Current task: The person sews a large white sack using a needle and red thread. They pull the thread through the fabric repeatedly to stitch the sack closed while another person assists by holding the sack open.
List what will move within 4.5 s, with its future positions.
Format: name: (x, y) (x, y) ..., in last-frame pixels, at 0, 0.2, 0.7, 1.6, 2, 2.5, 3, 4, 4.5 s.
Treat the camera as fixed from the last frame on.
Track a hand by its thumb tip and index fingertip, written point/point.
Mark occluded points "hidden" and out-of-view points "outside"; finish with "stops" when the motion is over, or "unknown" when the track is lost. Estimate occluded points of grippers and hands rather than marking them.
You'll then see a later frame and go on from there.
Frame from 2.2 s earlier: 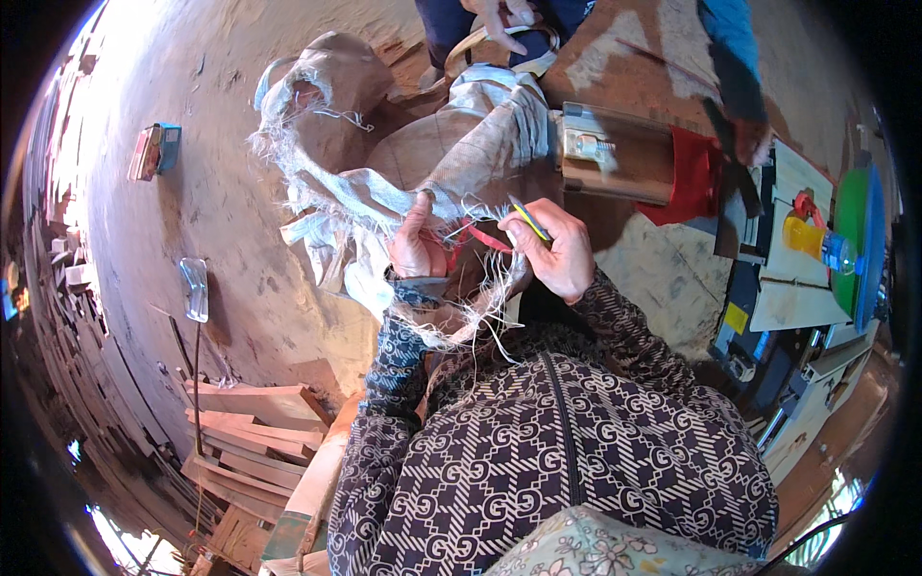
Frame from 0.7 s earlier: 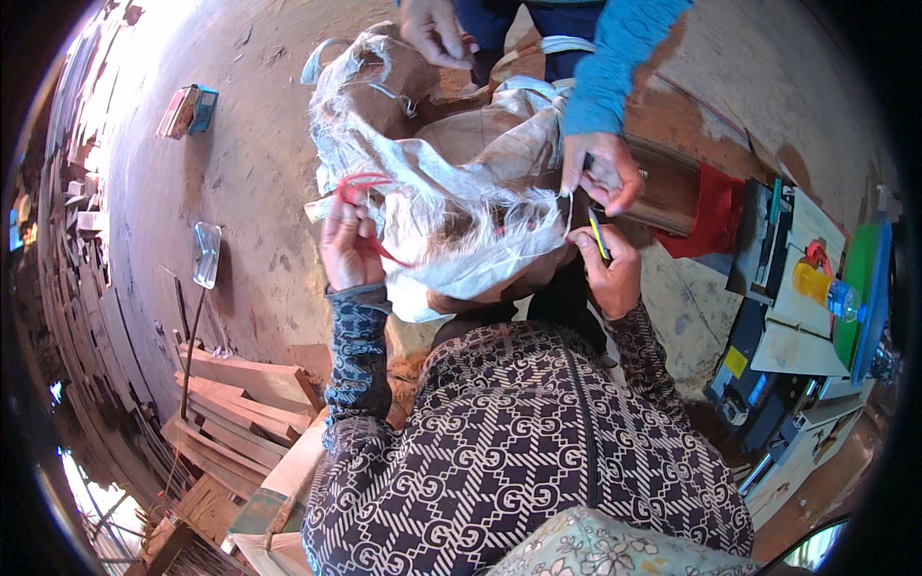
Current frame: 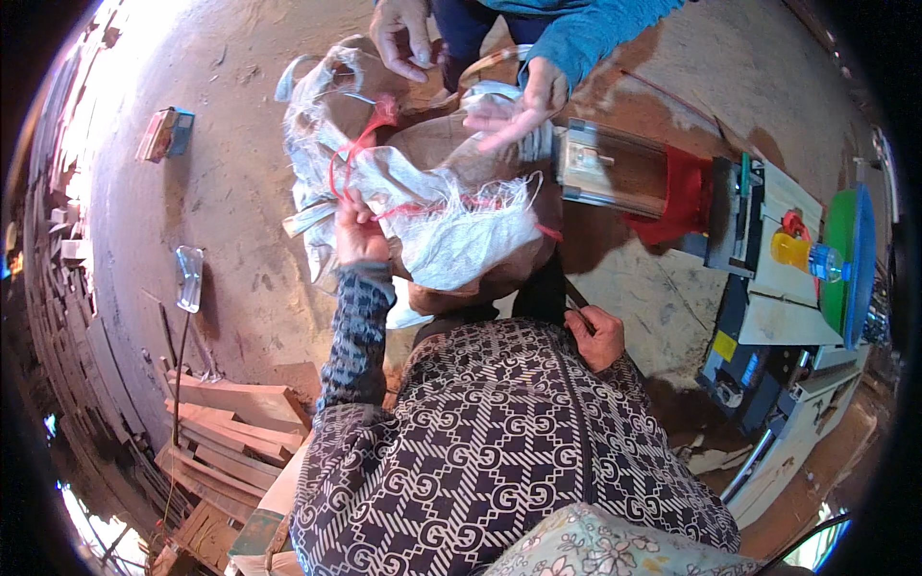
large white woven sack: (425, 187) (417, 192) (434, 184) (429, 158) (444, 166) (421, 185) (429, 196) (424, 201) (410, 191)
small yellow-handled pointed tool: (579, 312) (566, 304) (555, 293) (553, 276) (554, 274) (561, 270) (544, 228) (561, 92) (559, 155)
red plastic string: (349, 180) (352, 194) (455, 155) (464, 102) (465, 112) (342, 117) stops
left hand: (347, 201)/(349, 188) (428, 204)/(423, 195) (448, 113)/(456, 106) (451, 98)/(461, 93) (451, 115)/(464, 100) (373, 177)/(390, 163) (399, 262)/(410, 243) (324, 285)/(329, 275) (390, 258)/(386, 226)
right hand: (567, 316)/(576, 319) (555, 308)/(564, 310) (548, 299)/(555, 301) (545, 281)/(551, 280) (546, 280)/(550, 276) (551, 276)/(555, 270) (524, 231)/(535, 180) (529, 95)/(548, 85) (526, 162)/(546, 127)

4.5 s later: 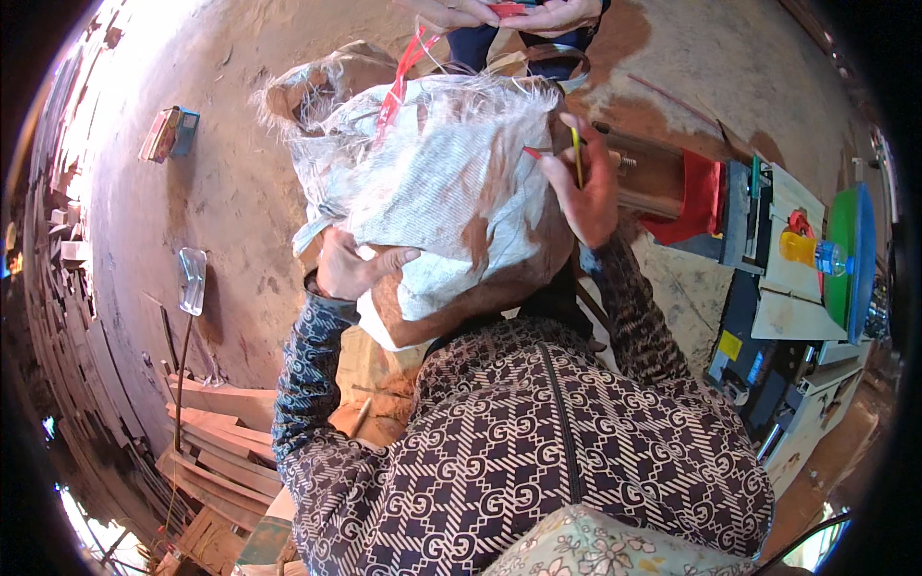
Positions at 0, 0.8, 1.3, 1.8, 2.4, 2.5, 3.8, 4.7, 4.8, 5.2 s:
large white woven sack: (432, 187) (437, 192) (429, 191) (427, 201) (428, 195) (428, 190) (450, 153) (444, 141) (447, 137) (463, 129)
small yellow-handled pointed tool: (578, 154) (478, 249) (472, 270) (462, 264) (460, 254) (460, 249) (458, 229) (438, 226) (437, 222) (441, 215)
left hand: (410, 255)/(405, 223) (441, 273)/(431, 218) (431, 243)/(428, 214) (440, 246)/(434, 219) (434, 254)/(432, 232) (436, 252)/(433, 228) (436, 237)/(440, 211) (416, 220)/(415, 206) (411, 220)/(411, 204) (423, 212)/(425, 197)
right hand: (547, 160)/(564, 127) (485, 262)/(479, 252) (485, 277)/(477, 274) (476, 278)/(471, 269) (475, 272)/(478, 263) (476, 268)/(478, 258) (468, 240)/(463, 226) (440, 232)/(428, 239) (438, 239)/(431, 232) (439, 219)/(432, 219)

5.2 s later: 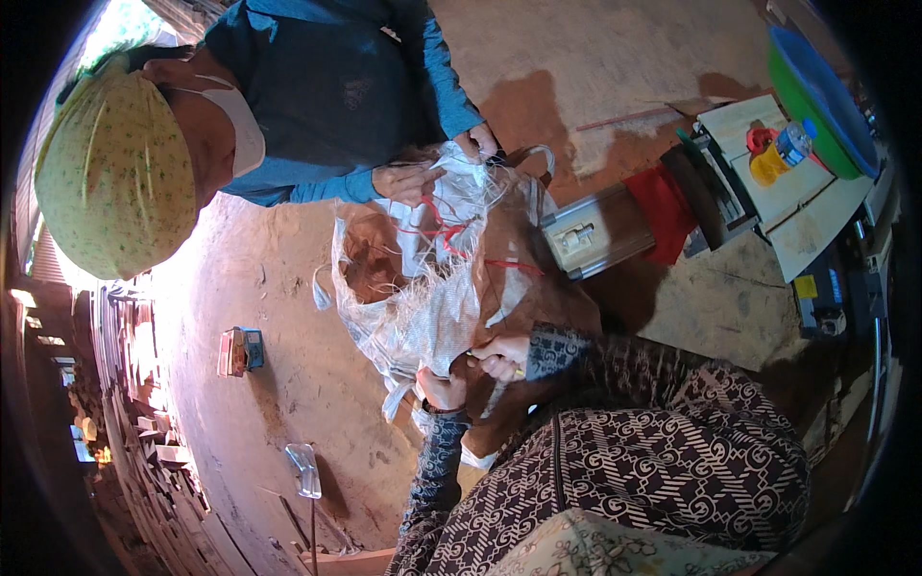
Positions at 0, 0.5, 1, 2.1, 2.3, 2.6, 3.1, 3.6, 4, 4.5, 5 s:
large white woven sack: (454, 288) (443, 292) (446, 294) (447, 304) (442, 306) (446, 309) (443, 311) (440, 321) (416, 321) (413, 332) (435, 355)
small yellow-handled pointed tool: (473, 354) (466, 342) (467, 345) (480, 350) (480, 359) (485, 369) (480, 378) (523, 313) (471, 210) (459, 293) (449, 418)
left hand: (456, 359)/(453, 348) (448, 354)/(443, 342) (451, 351)/(445, 339) (462, 362)/(454, 349) (465, 368)/(458, 356) (468, 380)/(461, 368) (467, 383)/(463, 375) (464, 411)/(455, 401) (373, 406)/(359, 390) (388, 288)/(386, 283) (391, 360)/(387, 358)
right hand: (473, 358)/(467, 360) (485, 356)/(473, 341) (475, 357)/(475, 346) (491, 355)/(492, 350) (489, 364)/(490, 374) (492, 373)/(494, 380) (487, 377)/(488, 390) (536, 317)/(537, 321) (457, 235)/(459, 218) (445, 305)/(451, 297) (463, 404)/(456, 399)

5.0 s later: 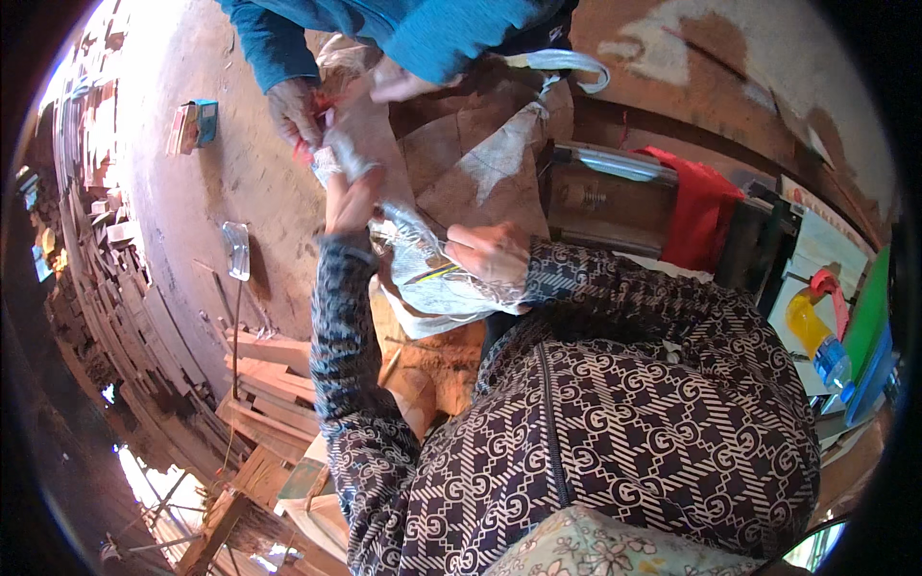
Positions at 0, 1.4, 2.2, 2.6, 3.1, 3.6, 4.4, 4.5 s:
large white woven sack: (439, 187) (427, 208) (441, 205) (448, 202) (445, 215) (439, 215) stops
small yellow-handled pointed tool: (436, 274) (543, 139) (500, 387) (503, 393) (524, 271) (468, 157) (446, 402) (450, 382)
left hand: (380, 173)/(374, 166) (322, 231)/(325, 210) (390, 252)/(414, 220) (444, 234)/(450, 217) (445, 239)/(452, 220) (431, 236)/(447, 217) (393, 167)/(422, 154) (392, 172)/(417, 160)
right hand: (457, 262)/(451, 254) (535, 143)/(533, 136) (526, 374)/(517, 364) (525, 370)/(525, 365) (544, 294)/(530, 257) (487, 162)/(472, 140) (472, 397)/(437, 388) (478, 380)/(443, 361)

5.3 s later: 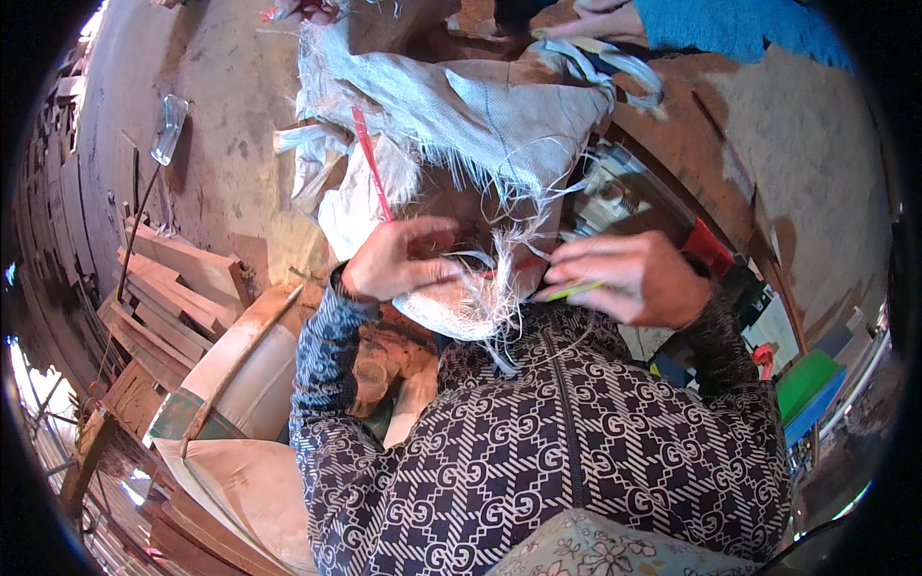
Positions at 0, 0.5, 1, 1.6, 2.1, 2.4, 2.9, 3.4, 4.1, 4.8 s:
large white woven sack: (447, 158) (484, 143) (462, 147) (459, 138) (452, 137) (445, 146) (452, 158) (455, 153) (451, 162) (446, 171)
small yellow-handled pointed tool: (571, 291) (573, 134) (538, 151) (537, 138) (534, 140) (534, 145) (538, 146) (524, 143) (527, 157) (528, 158)
left hand: (454, 266)/(455, 224) (468, 118)/(479, 115) (495, 141)/(506, 130) (504, 136)/(503, 117) (515, 139)/(517, 147) (521, 148)/(521, 162) (526, 151)/(523, 163) (509, 155)/(514, 156) (510, 163)/(516, 168) (509, 162)/(515, 171)
right hand: (583, 298)/(565, 274) (599, 148)/(601, 140) (557, 157)/(568, 152) (567, 148)/(570, 143) (576, 151)/(569, 140) (572, 160)/(569, 151) (562, 164)/(554, 155) (557, 141)/(553, 134) (549, 173)/(551, 166) (554, 171)/(555, 164)

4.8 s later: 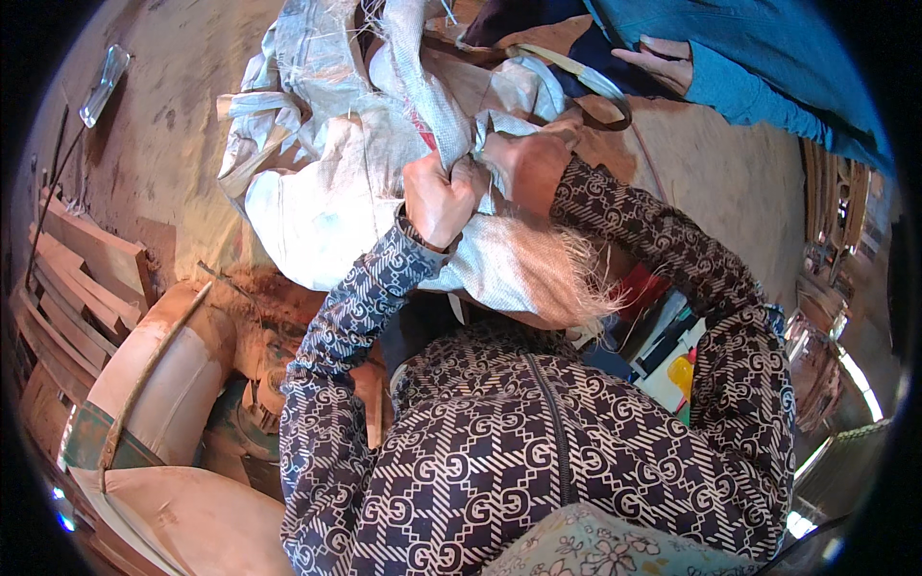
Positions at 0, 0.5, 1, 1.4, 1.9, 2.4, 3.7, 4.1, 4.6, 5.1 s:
large white woven sack: (396, 158) (429, 109) (441, 112) (459, 115) (453, 117) (442, 124) (417, 148) (415, 145) (421, 145) (427, 146)
small yellow-handled pointed tool: (478, 158) (545, 102) (548, 103) (577, 155) (549, 194) (532, 199) (519, 230) (512, 227) (487, 124) (471, 117)
left hand: (466, 158)/(470, 168) (518, 77)/(526, 79) (527, 81)/(534, 83) (479, 69)/(495, 73) (452, 72)/(471, 74) (437, 87)/(455, 86) (393, 111)/(408, 106) (398, 108)/(410, 103) (404, 109)/(416, 104) (431, 120)/(431, 104)
right hand: (503, 175)/(505, 168) (561, 119)/(556, 122) (550, 130)/(551, 125) (590, 168)/(589, 186) (566, 207)/(562, 222) (552, 212)/(550, 219) (525, 240)/(522, 233) (524, 241)/(520, 233) (501, 138)/(505, 136) (485, 135)/(499, 136)

